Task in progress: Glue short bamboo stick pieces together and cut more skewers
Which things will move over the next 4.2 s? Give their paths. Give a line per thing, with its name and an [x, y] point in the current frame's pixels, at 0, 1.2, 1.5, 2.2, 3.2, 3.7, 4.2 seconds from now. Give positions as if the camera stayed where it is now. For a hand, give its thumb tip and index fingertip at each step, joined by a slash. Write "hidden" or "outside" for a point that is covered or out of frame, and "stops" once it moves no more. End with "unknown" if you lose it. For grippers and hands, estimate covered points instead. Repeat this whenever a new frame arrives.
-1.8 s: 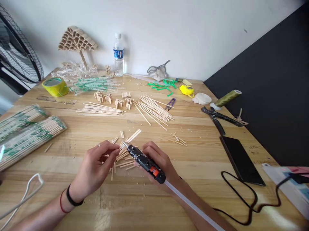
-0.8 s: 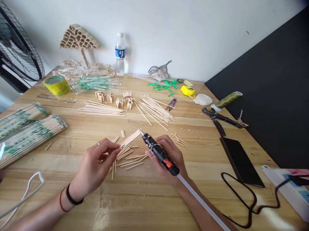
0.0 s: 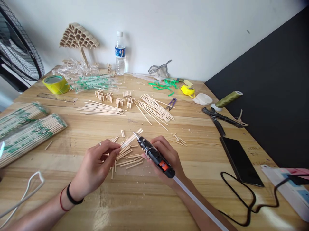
black hot glue gun: [156, 157] [154, 157] [157, 156] [163, 152] [147, 161] [158, 153] [156, 156]
right hand: [144, 153]/[149, 156] [145, 152]/[149, 156] [147, 150]/[151, 155] [149, 148]/[155, 151] [143, 156]/[146, 161] [146, 150]/[153, 154] [147, 151]/[151, 156]

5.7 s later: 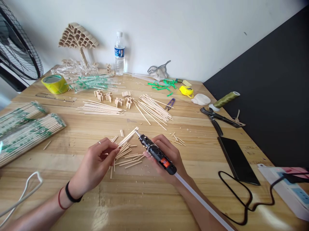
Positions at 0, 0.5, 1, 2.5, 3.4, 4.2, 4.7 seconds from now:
black hot glue gun: [157, 154] [163, 150] [166, 147] [165, 145] [162, 153] [163, 152] [155, 157]
glued bamboo stick bundle: [127, 138] [128, 138] [134, 150] [132, 144] [127, 138] [126, 137] [125, 136]
left hand: [119, 149]/[119, 154] [119, 149]/[117, 155] [121, 155]/[123, 162] [120, 153]/[123, 159] [120, 150]/[121, 154] stops
right hand: [145, 151]/[150, 156] [150, 146]/[154, 152] [148, 146]/[152, 150] [150, 144]/[151, 149] [148, 149]/[157, 160] [149, 148]/[157, 160] [143, 155]/[152, 164]

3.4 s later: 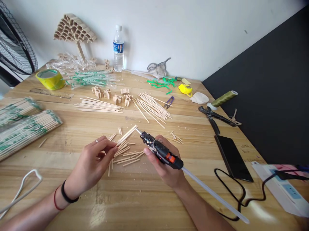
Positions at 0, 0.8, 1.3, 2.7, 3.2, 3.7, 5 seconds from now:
black hot glue gun: [161, 151] [161, 150] [154, 155] [148, 161] [148, 162] [149, 161] [151, 139]
glued bamboo stick bundle: [126, 136] [125, 135] [123, 134] [122, 136] [121, 136] [122, 136] [132, 141]
left hand: [118, 148]/[119, 152] [117, 147]/[118, 151] [117, 147]/[118, 152] [121, 150]/[112, 161] [120, 149]/[113, 162] [120, 149]/[113, 163] [120, 151]/[118, 157]
right hand: [146, 147]/[156, 158] [147, 146]/[156, 158] [141, 153]/[150, 162] [138, 161]/[147, 167] [138, 162]/[147, 167] [139, 161]/[147, 168] [152, 143]/[151, 136]

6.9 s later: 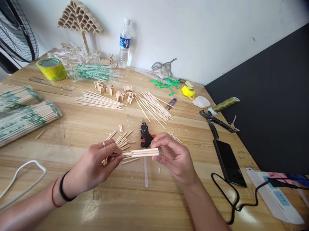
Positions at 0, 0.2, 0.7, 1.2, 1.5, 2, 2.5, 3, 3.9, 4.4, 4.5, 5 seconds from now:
glued bamboo stick bundle: [141, 153] [141, 153] [142, 154] [142, 157] [142, 156] [142, 155] [142, 156] [135, 159] [134, 159] [133, 159] [133, 158] [132, 156]
left hand: [120, 153]/[122, 160] [120, 153]/[121, 160] [120, 154]/[121, 161] [121, 155]/[122, 163] [121, 155]/[121, 163] [121, 155]/[122, 162] [122, 155]/[122, 162] [123, 160]/[127, 160] [122, 158]/[126, 160] stops
right hand: [151, 156]/[152, 150] [151, 156]/[152, 149] [148, 158]/[150, 153] [143, 161]/[145, 154] [143, 161]/[145, 155] [142, 160]/[145, 155] [141, 160]/[144, 155] [134, 164]/[137, 159] [135, 163]/[136, 157] [133, 165]/[136, 157] [133, 164]/[136, 156] [135, 160]/[135, 155]

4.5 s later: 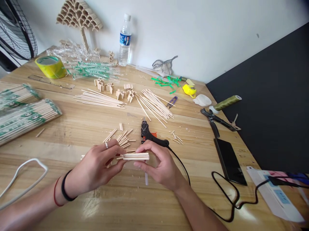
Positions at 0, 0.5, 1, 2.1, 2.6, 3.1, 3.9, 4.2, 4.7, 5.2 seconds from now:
glued bamboo stick bundle: [134, 157] [133, 155] [134, 159] [134, 157] [134, 157] [133, 154] [133, 150] stops
left hand: [123, 157]/[126, 158] [122, 156]/[126, 157] [123, 159]/[127, 160] [123, 157]/[127, 158] [123, 157]/[127, 159] [123, 156]/[127, 156] [121, 150]/[124, 157] [121, 150]/[122, 158] [121, 149]/[122, 156] [123, 152]/[122, 156]
right hand: [133, 163]/[136, 155] [135, 158]/[136, 153] [147, 144]/[145, 151] [155, 139]/[152, 147] [152, 145]/[150, 153] [141, 158]/[143, 153] [144, 152]/[144, 149] [143, 152]/[143, 150] [143, 151]/[143, 148] [144, 149]/[143, 146]

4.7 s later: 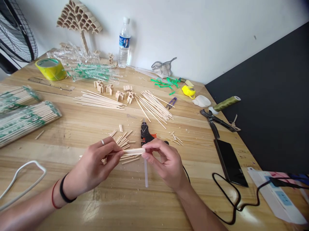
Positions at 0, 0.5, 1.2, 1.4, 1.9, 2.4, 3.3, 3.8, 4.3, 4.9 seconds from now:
glued bamboo stick bundle: [132, 151] [132, 151] [131, 151] [131, 151] [131, 152] [131, 151] [130, 151] [130, 151] [130, 151] [124, 140]
left hand: [120, 151]/[122, 158] [122, 154]/[122, 158] [119, 151]/[120, 161] [119, 151]/[120, 161] [118, 151]/[119, 161] [121, 152]/[120, 160] [119, 152]/[123, 153] [120, 152]/[123, 153] [120, 152]/[123, 153] [116, 143]/[116, 144]
right hand: [143, 153]/[143, 150] [144, 151]/[143, 148] [142, 152]/[141, 149] [141, 152]/[141, 150] [142, 152]/[141, 150] [143, 151]/[141, 149] [141, 152]/[141, 145] [142, 151]/[140, 148] [142, 151]/[140, 148] [145, 143]/[143, 140]

